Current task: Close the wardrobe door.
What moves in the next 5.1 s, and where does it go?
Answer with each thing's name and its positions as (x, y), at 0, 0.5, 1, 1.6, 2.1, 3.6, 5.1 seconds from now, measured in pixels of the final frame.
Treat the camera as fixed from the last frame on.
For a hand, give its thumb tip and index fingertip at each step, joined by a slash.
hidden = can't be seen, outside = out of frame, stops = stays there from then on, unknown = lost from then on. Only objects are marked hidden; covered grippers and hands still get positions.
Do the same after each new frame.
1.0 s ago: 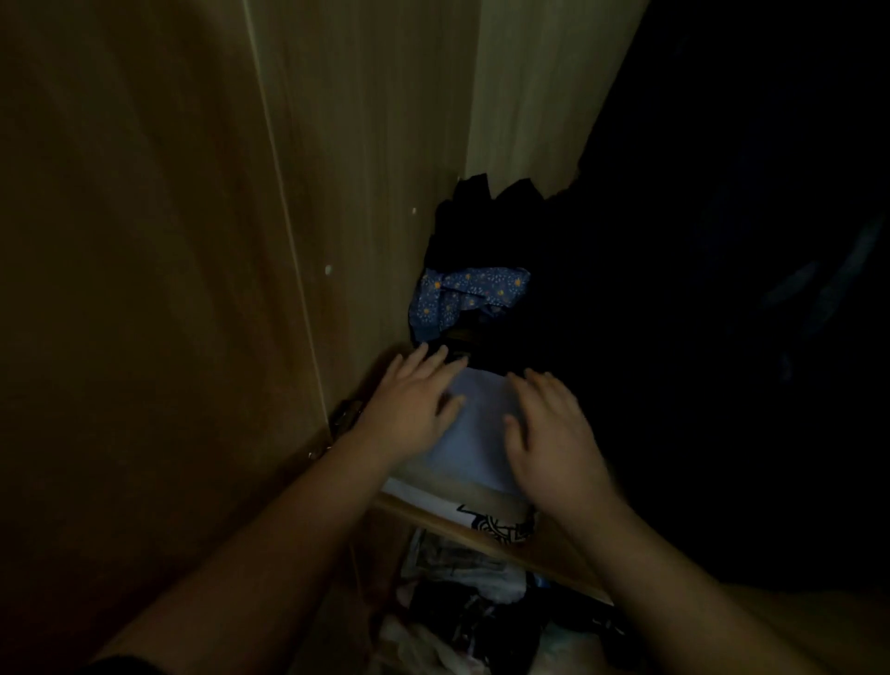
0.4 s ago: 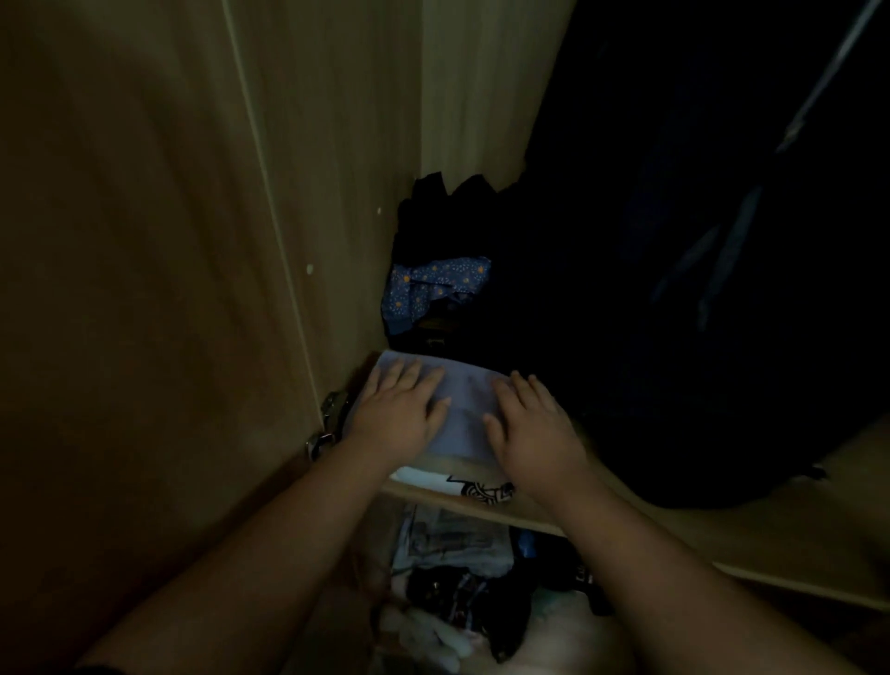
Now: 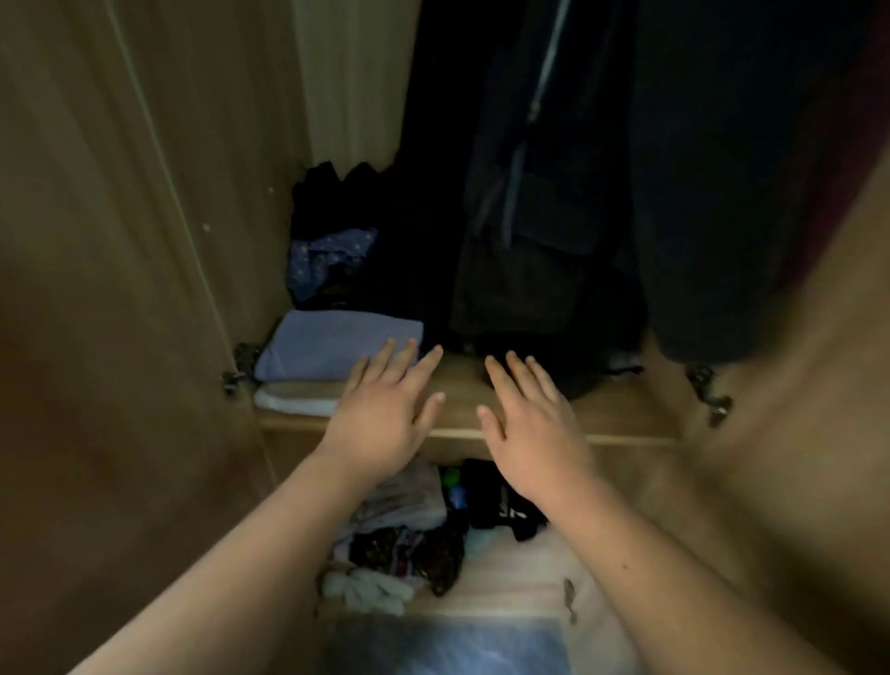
right wooden wardrobe door: (814, 452) (814, 452) (855, 395) (699, 398) (656, 308) (452, 535) (452, 535)
left wooden wardrobe door: (95, 362) (95, 362) (95, 362) (95, 362) (95, 362) outside (361, 285)
left hand: (440, 391)/(435, 344) outside outside (667, 603)/(647, 506) (421, 415)/(412, 371) outside (428, 440)/(443, 370)
right hand: (482, 405)/(492, 358) outside outside outside/(846, 566) (474, 454)/(514, 377) (177, 665)/(143, 583) (554, 464)/(553, 424)

